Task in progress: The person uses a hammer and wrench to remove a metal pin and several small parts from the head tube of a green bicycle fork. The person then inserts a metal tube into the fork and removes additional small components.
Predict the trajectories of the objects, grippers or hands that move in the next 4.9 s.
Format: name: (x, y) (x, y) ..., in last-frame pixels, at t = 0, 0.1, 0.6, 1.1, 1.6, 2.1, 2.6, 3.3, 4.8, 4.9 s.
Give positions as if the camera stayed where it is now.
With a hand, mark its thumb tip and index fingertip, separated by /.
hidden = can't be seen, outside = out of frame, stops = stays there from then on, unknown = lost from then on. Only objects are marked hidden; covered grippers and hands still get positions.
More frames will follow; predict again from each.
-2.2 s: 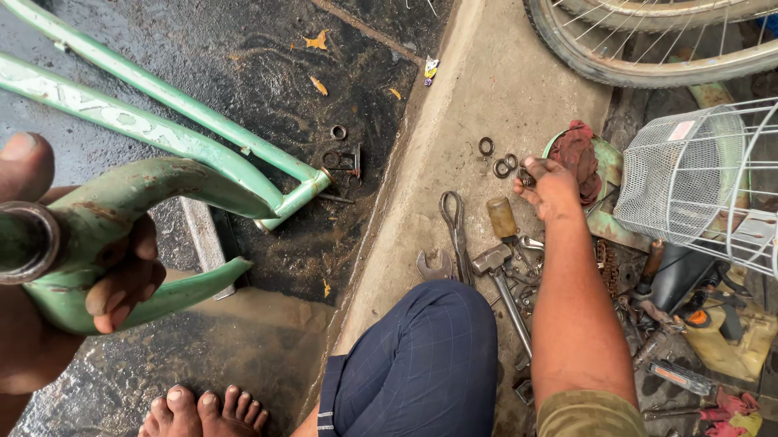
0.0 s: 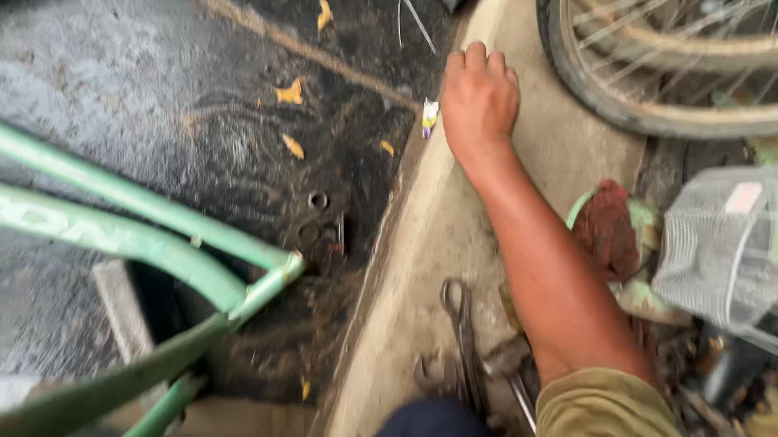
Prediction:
broken ball bearing cage: hidden (461, 104) (516, 266) (500, 268) (378, 261) (373, 257) (531, 213) hidden (466, 257) (466, 257)
right hand: (461, 73)/(461, 67) (470, 117)/(474, 105) (521, 270)/(527, 255) (510, 268)/(507, 257) (392, 241)/(387, 234) (385, 237)/(387, 229) (547, 216)/(551, 199) (409, 161)/(404, 155) (508, 227)/(518, 217) (515, 226)/(527, 218)

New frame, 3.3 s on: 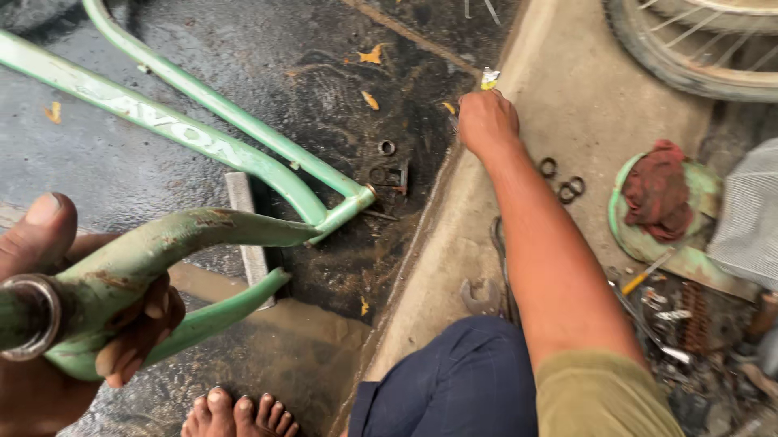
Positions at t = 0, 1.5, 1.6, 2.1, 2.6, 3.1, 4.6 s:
green bicycle fork: (128, 265) (119, 206) (121, 205) (123, 204) (133, 202) (135, 197) (138, 204)
dark metal headset ring: (547, 168) (555, 176) (562, 176) (565, 192) (575, 191) (589, 187) (575, 185)
left hand: (241, 395)/(225, 394) (240, 371)/(227, 376) (239, 370)/(226, 376) (238, 363)/(224, 372) (230, 354)/(216, 366) (225, 350)/(210, 366) (107, 231)/(155, 270)
right hand: (471, 117)/(467, 112) (558, 177)/(569, 168) (565, 178)/(577, 171) (599, 195)/(599, 179) (579, 204)/(584, 190) (597, 195)/(601, 195) (575, 198)/(573, 184)

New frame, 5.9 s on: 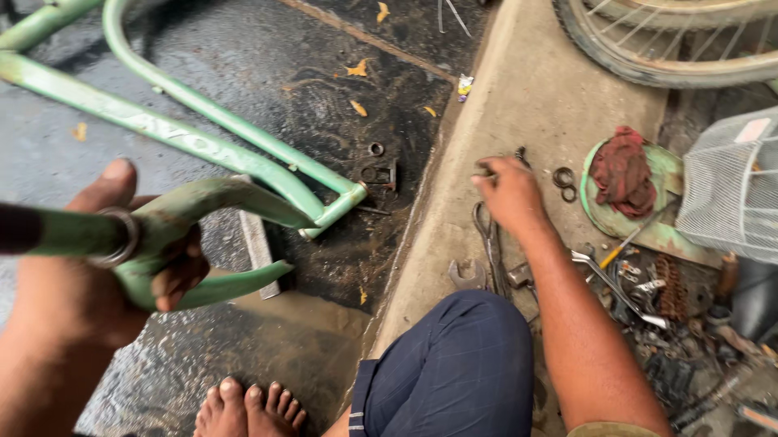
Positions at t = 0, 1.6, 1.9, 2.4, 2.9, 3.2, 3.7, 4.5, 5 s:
green bicycle fork: (176, 218) (154, 221) (160, 216) (145, 225) (157, 221) (142, 220) (146, 214) (179, 285) (173, 229)
flat metal bracket with hole: (381, 175) (550, 104) (583, 138) stops
small steel locknut: (377, 149) (377, 149) (377, 149) (377, 149) (378, 148) (443, 169) (574, 212) stops
thin metal washer: hidden (393, 183) (393, 183) (373, 182) hidden hidden hidden (604, 262) (604, 262)
left hand: (116, 172)/(191, 240) (93, 187)/(166, 258) (90, 170)/(175, 250) (76, 175)/(168, 246) (93, 170)/(175, 239) (78, 167)/(162, 228) (74, 203)/(162, 197) (70, 296)/(175, 355) (154, 272)/(161, 248)
right hand: (479, 179)/(485, 170) (550, 117)/(557, 97) (518, 132)/(520, 118) (388, 194)/(384, 177) (386, 158)/(384, 140) (506, 162)/(521, 137) (424, 234)/(431, 193) (330, 377)/(340, 350) (286, 340)/(302, 311)

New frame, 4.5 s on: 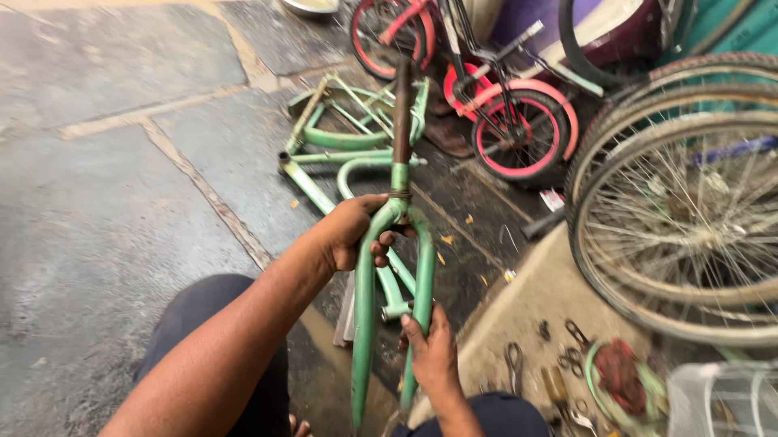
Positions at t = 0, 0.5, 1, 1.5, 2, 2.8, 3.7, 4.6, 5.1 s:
green bicycle fork: (396, 216) (370, 211) (375, 206) (373, 189) (371, 198) (383, 271) (352, 236) (390, 256) (379, 258)
left hand: (387, 193)/(406, 225) (363, 219)/(354, 218) (364, 222)/(361, 218) (357, 226)/(349, 219) (356, 234)/(353, 223) (428, 313)/(402, 324) (345, 277)/(343, 272) (373, 228)/(357, 213) (376, 219)/(370, 208)
right hand: (405, 314)/(410, 309) (375, 298)/(388, 289) (379, 290)/(383, 287) (396, 269)/(387, 266) (390, 276)/(380, 268) (375, 310)/(371, 301) (390, 270)/(392, 260) (401, 225)/(402, 229) (392, 228)/(388, 233)

